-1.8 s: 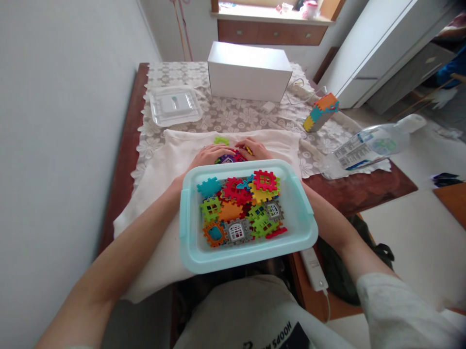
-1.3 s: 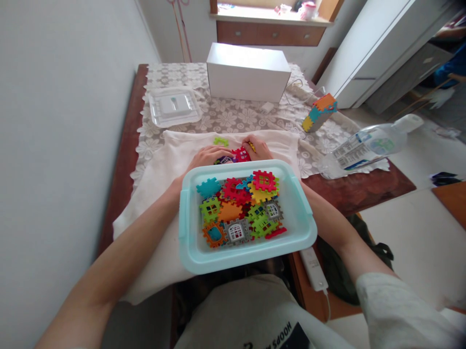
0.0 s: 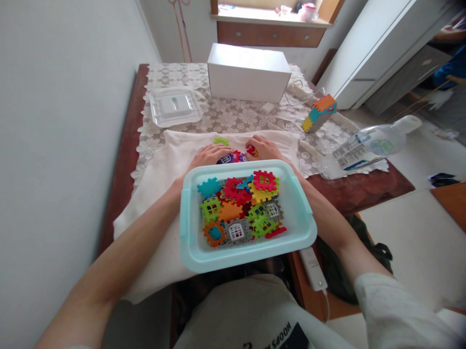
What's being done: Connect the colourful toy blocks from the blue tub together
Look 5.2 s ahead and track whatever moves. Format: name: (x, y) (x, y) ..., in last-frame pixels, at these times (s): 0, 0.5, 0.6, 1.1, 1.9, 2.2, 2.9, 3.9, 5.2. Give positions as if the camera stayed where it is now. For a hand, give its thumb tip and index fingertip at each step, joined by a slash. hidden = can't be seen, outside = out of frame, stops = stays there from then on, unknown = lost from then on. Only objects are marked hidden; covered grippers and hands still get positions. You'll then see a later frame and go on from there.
yellow square toy block: (254, 152) (256, 153) (256, 154) (264, 155) (257, 155) (258, 153) (275, 161) (249, 230) (249, 230)
red window toy block: (251, 149) (252, 151) (252, 151) (253, 154) (251, 154) (253, 153) (276, 167) (275, 208) (275, 208)
purple block with white window: (227, 158) (226, 158) (227, 158) (226, 159) (226, 157) (225, 157) (225, 159) (229, 156) (253, 155)
right hand: (247, 154)/(242, 150) (244, 154)/(244, 153) (244, 157)/(244, 152) (256, 164)/(248, 152) (253, 168)/(249, 155) (255, 166)/(253, 154) (304, 176)/(280, 164) (238, 168)/(231, 160) (252, 168)/(245, 158)

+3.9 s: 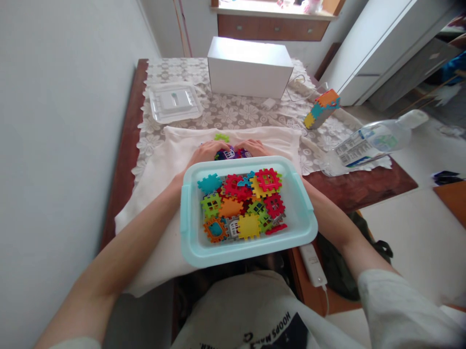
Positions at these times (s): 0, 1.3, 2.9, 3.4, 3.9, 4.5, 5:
purple block with white window: (229, 153) (254, 152) (272, 182) (280, 219) stops
blue window toy block: hidden (224, 155) (224, 155) (225, 156) (227, 154) (233, 154) (238, 154)
red window toy block: hidden (236, 153) (236, 153) (236, 153) (239, 154) (243, 154) (246, 154)
right hand: (238, 165)/(231, 157) (253, 165)/(245, 155) (308, 138)/(266, 152) unknown

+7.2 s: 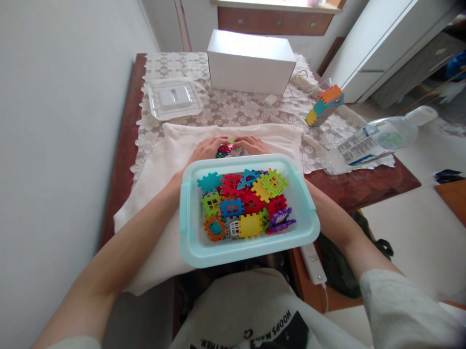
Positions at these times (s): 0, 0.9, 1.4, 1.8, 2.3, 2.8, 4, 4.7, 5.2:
lime green window toy block: hidden (233, 152) (243, 139) (275, 166) (255, 205) stops
grey block with white window: (237, 152) (242, 151) (256, 154) (272, 158) (253, 179) stops
left hand: (228, 158)/(230, 145) (226, 155)/(228, 150) (225, 154)/(226, 150) (224, 155)/(227, 150) (226, 155)/(224, 147) (228, 161)/(231, 149) (222, 161)/(229, 152) (227, 163)/(234, 158) (227, 164)/(236, 157)
right hand: (235, 163)/(226, 151) (238, 163)/(232, 156) (246, 143)/(248, 138) (306, 142)/(270, 147) (238, 166)/(228, 154) (237, 162)/(232, 156) (238, 161)/(237, 156) (241, 164)/(236, 157) (242, 164)/(237, 160)

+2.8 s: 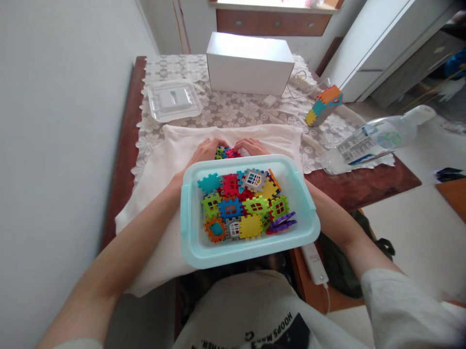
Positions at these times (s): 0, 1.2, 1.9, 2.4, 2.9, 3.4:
left hand: (229, 162)/(231, 150) (223, 162)/(230, 153) (228, 164)/(235, 159) (228, 164)/(237, 158) (228, 163)/(237, 158) (227, 164)/(232, 159)

